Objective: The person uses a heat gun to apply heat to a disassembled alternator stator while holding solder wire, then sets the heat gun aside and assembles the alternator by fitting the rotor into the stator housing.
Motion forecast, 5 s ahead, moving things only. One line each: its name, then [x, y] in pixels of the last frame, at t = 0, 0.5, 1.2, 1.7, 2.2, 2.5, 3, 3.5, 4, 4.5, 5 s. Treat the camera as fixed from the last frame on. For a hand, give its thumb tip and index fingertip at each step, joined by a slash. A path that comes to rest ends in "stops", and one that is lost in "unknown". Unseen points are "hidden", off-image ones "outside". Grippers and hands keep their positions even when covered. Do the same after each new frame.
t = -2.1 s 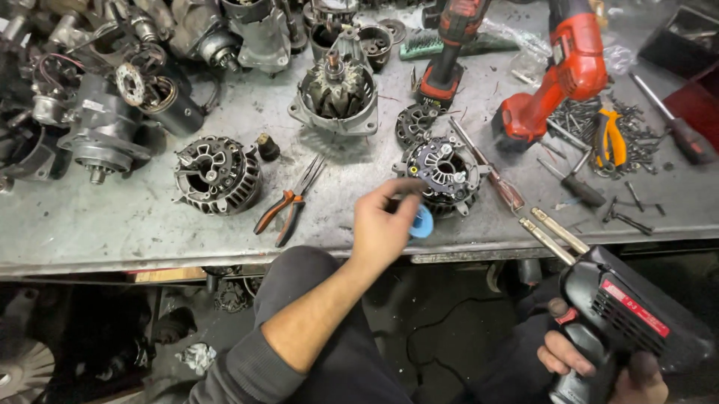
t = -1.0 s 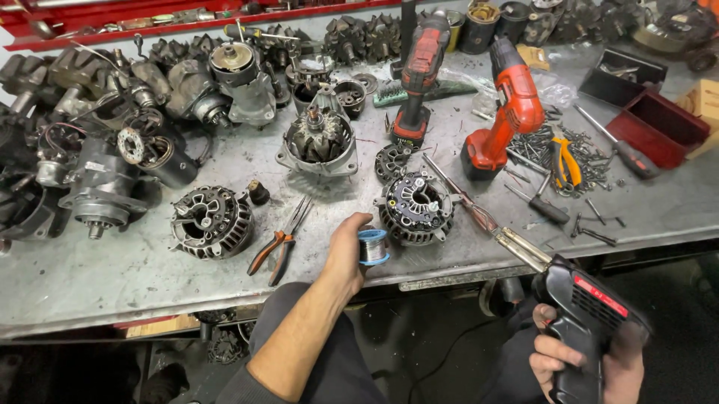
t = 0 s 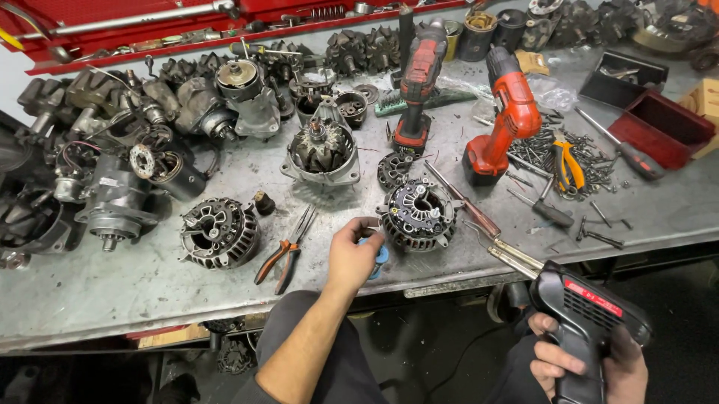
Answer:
black soldering gun: [580, 309] [573, 305] [570, 305] [614, 334] [660, 365] outside [691, 213] [686, 202] [689, 213] stops
blue spool of solder wire: [376, 259] [380, 255] [379, 255] [374, 246] [370, 247] [375, 248] [372, 249] [363, 251] [350, 261] [347, 258] [324, 241]
left hand: [380, 235]/[380, 223] [390, 242]/[387, 231] [391, 242]/[386, 233] [386, 231]/[380, 225] [383, 232]/[376, 226] [385, 234]/[380, 230] [386, 233]/[379, 227] [379, 237]/[371, 230] [360, 250]/[351, 241] [356, 242]/[350, 238] [321, 213]/[321, 210]

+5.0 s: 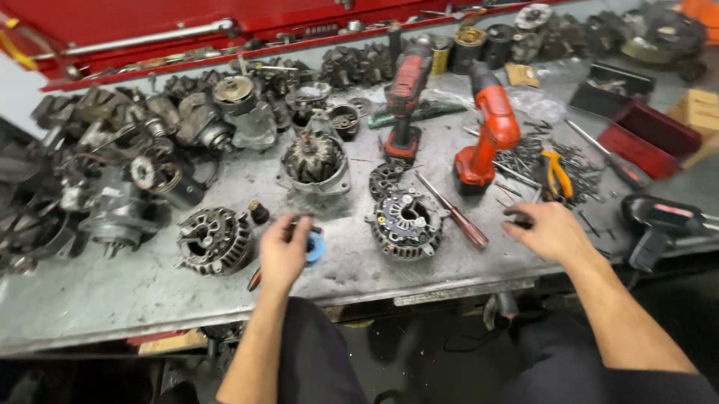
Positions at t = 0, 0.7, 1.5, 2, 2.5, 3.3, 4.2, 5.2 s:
blue spool of solder wire: [311, 247] [165, 314] stops
alternator stator housing with copper windings: [408, 223] [408, 223] [408, 223] [408, 223] [408, 223] [403, 219] [409, 222] [421, 237]
small black and brown plastic cap: [258, 212] [258, 212] hidden hidden [417, 219] [452, 200] hidden [395, 226]
left hand: [308, 220]/[310, 217] [129, 311]/[119, 319] [268, 209]/[267, 205] [255, 211]/[261, 209] [408, 232]/[408, 212] [425, 223]/[367, 200] [361, 227]/[359, 196] [378, 241]/[378, 206]
right hand: [505, 228]/[507, 213] [507, 234]/[510, 219] [509, 231]/[513, 215] [503, 224]/[504, 209] [437, 227]/[430, 210] [465, 209]/[470, 189] [418, 224]/[417, 204] [423, 227]/[413, 213]

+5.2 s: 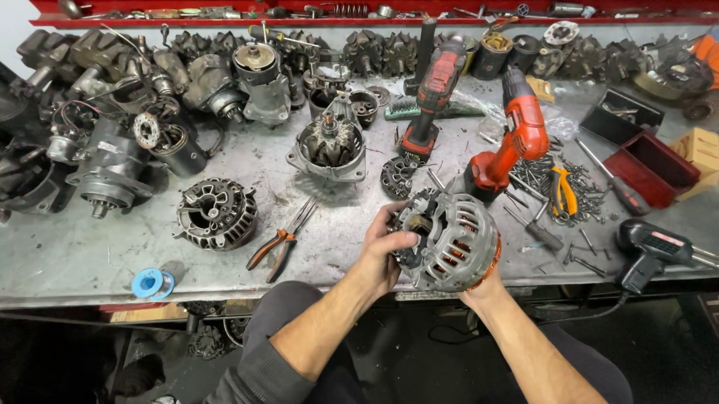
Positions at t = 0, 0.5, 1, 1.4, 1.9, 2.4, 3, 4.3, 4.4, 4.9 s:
alternator stator housing with copper windings: [447, 240] [453, 251] [461, 258] [457, 268] [508, 254] [549, 246] [555, 256] [505, 270] [506, 271] [479, 246]
alternator front housing with rotor: [329, 147] [329, 147] [329, 147] [329, 147] [343, 153] [336, 167] [404, 259] [453, 307] stops
small black and brown plastic cap: [419, 224] [428, 234] [429, 237] [440, 256] [500, 230] [552, 215] [565, 228] [483, 236] [485, 236] [458, 214]
left hand: [413, 239]/[410, 202] [424, 253]/[423, 206] [426, 257]/[429, 207] [432, 281]/[444, 208] [343, 176]/[323, 178] [329, 178]/[312, 169] [403, 282]/[367, 279] [516, 271]/[483, 229] [517, 268]/[488, 227] [482, 225]/[465, 209]
right hand: [456, 231]/[446, 215] [485, 229]/[468, 213] [507, 270]/[491, 255] [524, 279]/[507, 264] [553, 234]/[529, 217] [577, 217]/[550, 199] [588, 240]/[559, 216] [544, 239]/[512, 219] [542, 240]/[510, 219] [512, 235]/[485, 224]

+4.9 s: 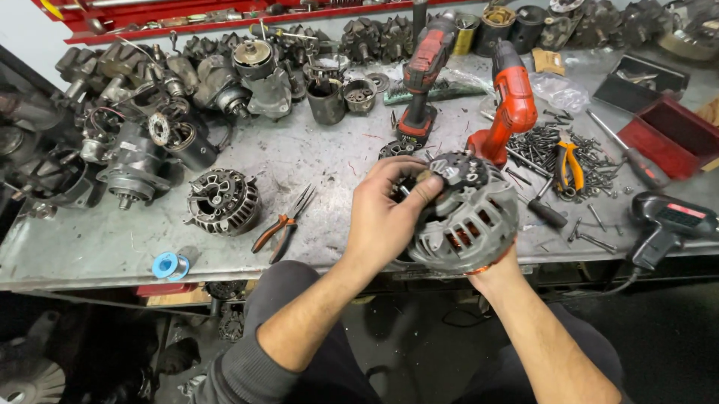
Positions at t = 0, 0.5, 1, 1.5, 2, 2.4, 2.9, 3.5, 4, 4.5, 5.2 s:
alternator stator housing with copper windings: [458, 213] [440, 204] [425, 209] [423, 217] [424, 221] [420, 221] [424, 220] [424, 219] [425, 218] [426, 220] [418, 218]
alternator front housing with rotor: [404, 258] [404, 258] [427, 247] [419, 251] [416, 257] [415, 257] [415, 256] [418, 252] [419, 248] [418, 251] [422, 269]
small black and brown plastic cap: [428, 181] [418, 172] [421, 184] [423, 195] [427, 209] [421, 210] [426, 209] [424, 208] [429, 206] [428, 211] [417, 205]
left hand: [437, 184]/[425, 172] [427, 178]/[415, 161] [431, 193]/[419, 172] [431, 204]/[419, 183] [376, 196]/[379, 186] [377, 202]/[393, 178] [380, 206]/[395, 182] [376, 194]/[392, 185] [379, 203]/[390, 185] [381, 204]/[394, 186] [372, 202]/[387, 199]
right hand: [490, 201]/[465, 191] [436, 251]/[439, 220] [436, 274]/[442, 197] [445, 285]/[445, 204] [470, 206]/[445, 183] [467, 214]/[451, 187] [467, 205]/[449, 188] [447, 170]/[432, 185] [450, 177]/[440, 192] [454, 181]/[442, 192] [431, 175]/[413, 192]

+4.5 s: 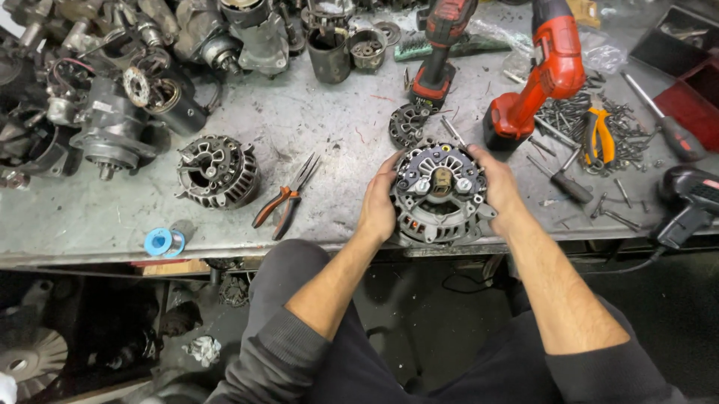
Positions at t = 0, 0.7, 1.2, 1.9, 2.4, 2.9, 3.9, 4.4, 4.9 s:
alternator stator housing with copper windings: [438, 191] [429, 187] [426, 190] [421, 239] [412, 222] [414, 199] [421, 201] [414, 187] [417, 201]
alternator front housing with rotor: [436, 233] [429, 232] [424, 230] [411, 199] [406, 187] [407, 164] [410, 166] [407, 156] [408, 166]
small black and brown plastic cap: [442, 181] [428, 174] [428, 180] [424, 243] [419, 237] [418, 213] [426, 212] [420, 196] [423, 211]
left hand: [390, 173]/[404, 151] [378, 169]/[393, 164] [380, 169]/[399, 170] [364, 221]/[372, 194] [362, 192]/[382, 185] [370, 156]/[383, 158] [381, 163]/[382, 166] [376, 171]/[376, 171] [377, 185]/[379, 177]
right hand: [473, 147]/[457, 159] [448, 141]/[425, 159] [450, 139]/[438, 153] [442, 196]/[422, 205] [458, 212]/[440, 211] [460, 190]/[455, 180] [450, 173]/[441, 179] [452, 145]/[444, 161] [439, 147]/[421, 160]

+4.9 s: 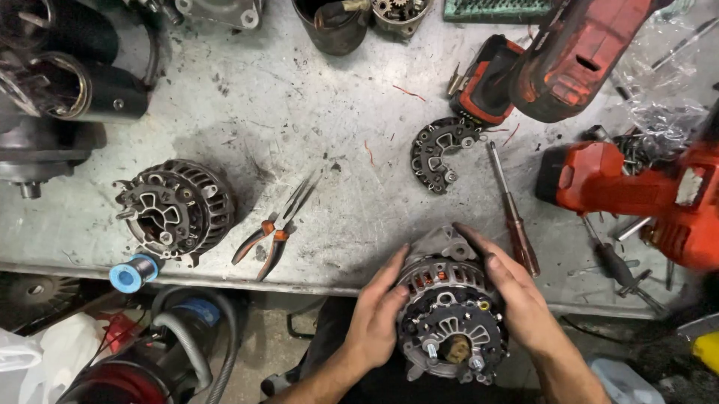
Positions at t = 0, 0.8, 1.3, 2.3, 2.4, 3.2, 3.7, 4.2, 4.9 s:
alternator stator housing with copper windings: [451, 325] [445, 320] [446, 319] [432, 283] [431, 281] [433, 329] [433, 327] [433, 332] [431, 325]
alternator front housing with rotor: [444, 249] [439, 247] [445, 264] [424, 240] [427, 238] [420, 284] [423, 282] [420, 286] [408, 279]
small black and brown plastic cap: [456, 349] [451, 346] [447, 331] [434, 278] [434, 280] [427, 324] [427, 322] stops
left hand: [402, 288]/[404, 249] [399, 272]/[402, 248] [403, 305]/[395, 252] [409, 353]/[391, 264] [405, 340]/[391, 254] [418, 370]/[437, 262] [419, 366]/[442, 264] [403, 384]/[439, 280] [414, 366]/[436, 275]
right hand: [494, 255]/[462, 233] [492, 244]/[463, 234] [521, 274]/[487, 250] [486, 263]/[459, 260] [489, 277]/[468, 249] [430, 334]/[438, 311] [432, 332]/[439, 309] [425, 335]/[440, 320] [432, 329]/[443, 313]

